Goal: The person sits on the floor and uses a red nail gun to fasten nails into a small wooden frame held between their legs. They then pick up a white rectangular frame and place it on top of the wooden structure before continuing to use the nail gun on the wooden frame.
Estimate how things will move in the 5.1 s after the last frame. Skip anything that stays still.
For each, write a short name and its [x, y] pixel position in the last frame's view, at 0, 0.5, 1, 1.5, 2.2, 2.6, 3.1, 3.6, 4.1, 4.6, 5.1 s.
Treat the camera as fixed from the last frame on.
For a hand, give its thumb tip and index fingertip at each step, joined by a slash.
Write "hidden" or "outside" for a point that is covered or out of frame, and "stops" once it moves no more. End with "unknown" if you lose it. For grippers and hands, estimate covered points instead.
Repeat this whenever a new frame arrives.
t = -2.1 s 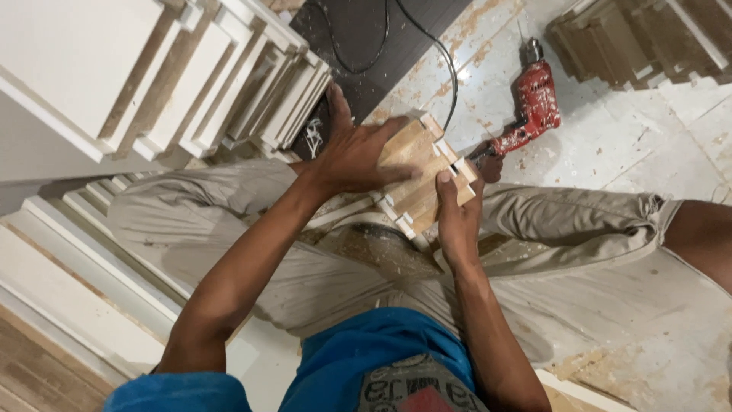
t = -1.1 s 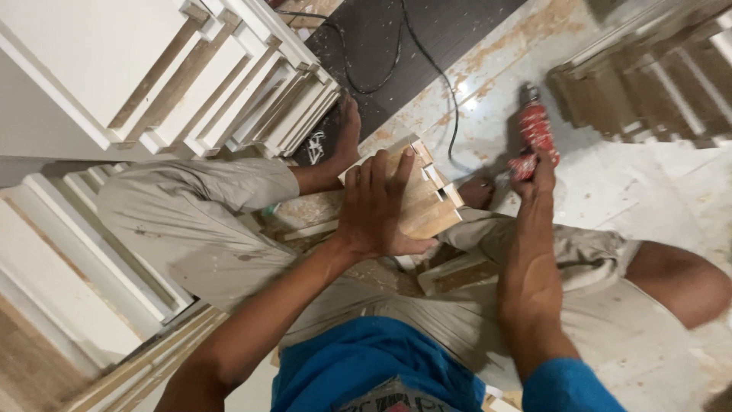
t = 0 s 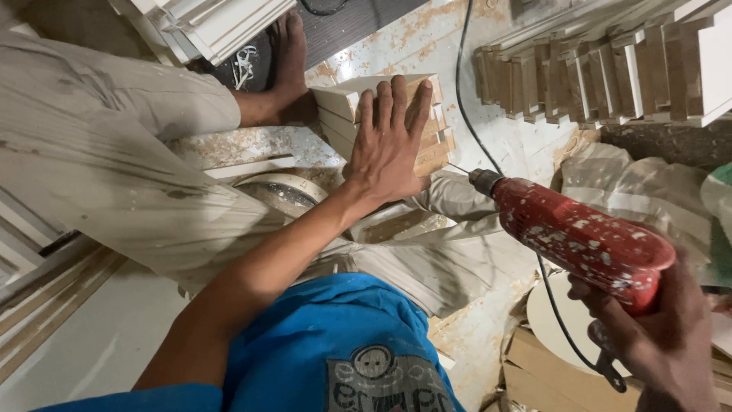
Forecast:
red electric drill: [578, 238] [549, 214] [515, 177] [526, 194] [574, 207] [540, 162] [533, 179] [563, 198] [555, 195] [497, 161] [570, 184]
small stack of white wooden panels: [383, 124] [382, 120] [379, 109] [378, 116] [381, 126] [381, 121] [377, 125] [378, 124] stops
left hand: [438, 173]/[426, 86] [435, 152]/[423, 84] [426, 160]/[423, 83] [422, 193]/[425, 88] [420, 181]/[427, 92] [422, 178]/[426, 90] [424, 180]/[424, 87] [427, 177]/[424, 87] [422, 178]/[424, 87] [433, 161]/[422, 84] [417, 169]/[424, 86]
right hand: [589, 294]/[619, 229] [564, 268]/[612, 206] [534, 244]/[564, 190] [551, 253]/[583, 202] [578, 256]/[628, 208] [556, 215]/[587, 158] [553, 222]/[587, 173] [571, 251]/[588, 234] [561, 243]/[583, 229] [523, 223]/[559, 166] [580, 244]/[589, 250]

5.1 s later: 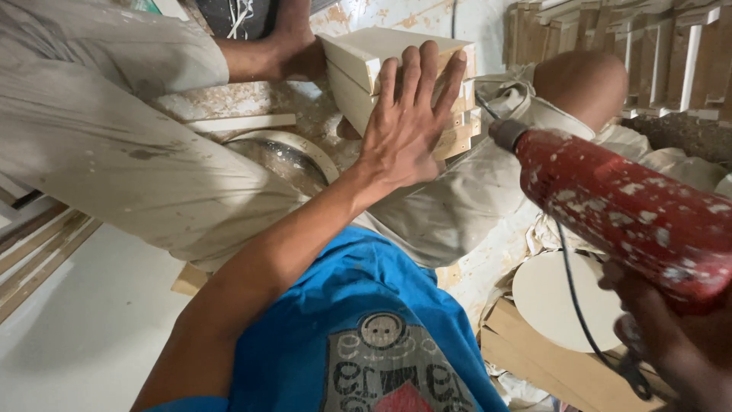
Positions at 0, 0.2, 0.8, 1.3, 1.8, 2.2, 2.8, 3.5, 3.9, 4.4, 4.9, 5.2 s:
red electric drill: [627, 212] [625, 200] [611, 163] [573, 158] [648, 207] [627, 176] [610, 140] [575, 133] [605, 141] [639, 150] [598, 128] [578, 113]
left hand: [436, 151]/[459, 57] [441, 157]/[459, 58] [440, 151]/[458, 57] [437, 158]/[457, 60] [453, 161]/[458, 68] [437, 168]/[430, 55] [434, 166]/[431, 57] [438, 167]/[436, 57] [436, 168]/[438, 56] [433, 169]/[434, 58] [451, 168]/[432, 58] [438, 170]/[434, 58]
right hand: [611, 264]/[618, 271] [604, 249]/[615, 252] [599, 211]/[658, 148] [570, 209]/[622, 155] [622, 255]/[640, 219] [611, 233]/[647, 207] [602, 190]/[633, 135] [578, 197]/[654, 124] unknown

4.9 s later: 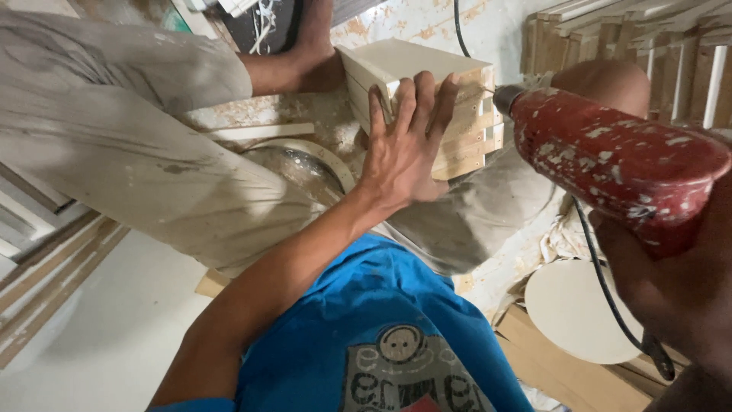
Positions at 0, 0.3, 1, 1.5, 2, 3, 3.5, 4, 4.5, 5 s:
red electric drill: [615, 157] [595, 143] [644, 174] [638, 163] [603, 128] [551, 258] [532, 307] [514, 304] [494, 286] [469, 261]
small stack of white wooden panels: [423, 106] [426, 105] [426, 113] [426, 110] [425, 108] [419, 122] [412, 126] [406, 127] [413, 118] [421, 115]
left hand: [467, 183]/[451, 79] [453, 184]/[454, 79] [470, 178]/[454, 76] [466, 178]/[453, 76] [450, 181]/[451, 77] [435, 207]/[446, 91] [422, 180]/[439, 118] [405, 214]/[441, 116] [404, 197]/[416, 110] [408, 115]/[418, 108]
right hand: [607, 206]/[655, 150] [579, 192]/[635, 124] [623, 234]/[639, 232] [620, 222]/[645, 202] [587, 179]/[665, 98] unknown

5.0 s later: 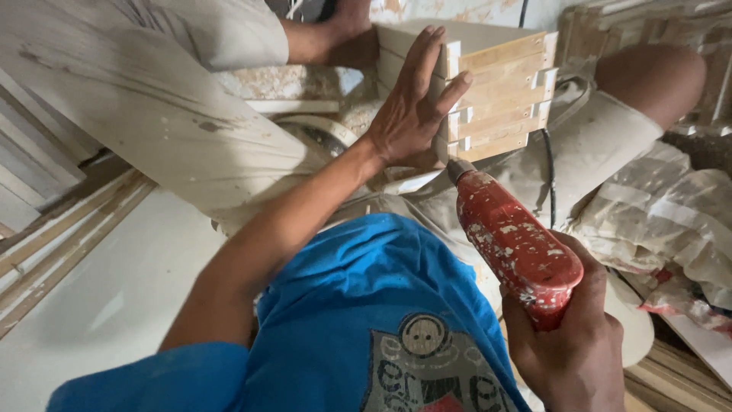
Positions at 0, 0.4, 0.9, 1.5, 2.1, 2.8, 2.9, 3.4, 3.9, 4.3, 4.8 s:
red electric drill: [515, 240] [578, 291] [599, 261] [567, 222] [558, 231] [591, 257] [591, 256] [563, 229] [544, 209] [602, 255] [639, 232]
left hand: [452, 91]/[471, 79] [453, 176]/[469, 84] [452, 86]/[469, 81] [459, 91]/[473, 79] [464, 92]/[456, 50] [454, 147]/[468, 84] [459, 112]/[469, 83] [450, 179]/[465, 88] [455, 181]/[467, 88] [455, 185]/[471, 94] [472, 180]/[471, 90]
right hand: [510, 296]/[562, 239] [558, 325]/[626, 287] [579, 317]/[666, 277] [564, 281]/[630, 220] [559, 286]/[619, 229] [572, 317]/[630, 276] [571, 322]/[634, 269] [555, 279]/[627, 218] [550, 267]/[604, 199] [588, 307]/[628, 279] [611, 283]/[634, 269]

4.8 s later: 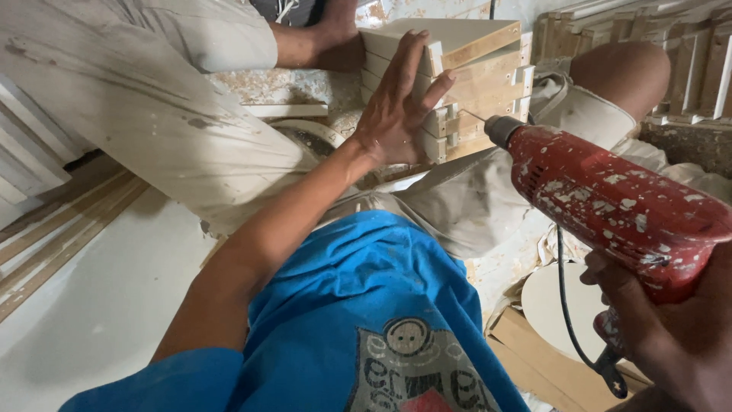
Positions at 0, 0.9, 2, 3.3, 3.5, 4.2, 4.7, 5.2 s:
red electric drill: [618, 204] [560, 159] [583, 163] [620, 171] [619, 167] [560, 114] [575, 132] [612, 148]
small stack of white wooden panels: [450, 87] [449, 82] [438, 82] [440, 82] [442, 82] [441, 75] [440, 84] [436, 82]
left hand: [458, 169]/[451, 78] [455, 161]/[452, 72] [458, 164]/[435, 58] [457, 145]/[438, 65] [461, 151]/[440, 65] [458, 166]/[438, 63] [456, 166]/[442, 66] [459, 158]/[420, 45]
right hand: [595, 255]/[615, 241] [569, 219]/[618, 150] [577, 213]/[620, 164] [594, 230]/[602, 227] [598, 225]/[604, 229] [562, 171]/[620, 104] [576, 196]/[637, 113] [600, 207]/[625, 183]

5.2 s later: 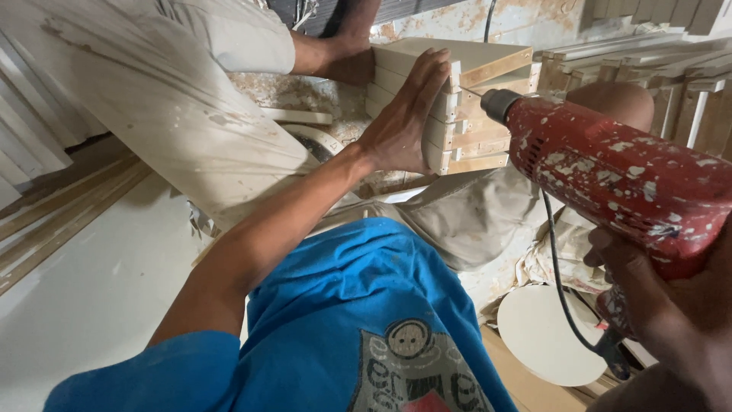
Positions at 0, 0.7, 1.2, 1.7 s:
red electric drill: [615, 177] [567, 147] [543, 136] [613, 173]
left hand: [466, 175]/[446, 68] [466, 174]/[448, 66] [460, 166]/[451, 70] [448, 167]/[459, 76]
right hand: [603, 229]/[624, 209] [561, 212]/[638, 141] [548, 196]/[609, 124] [606, 238]/[649, 196]

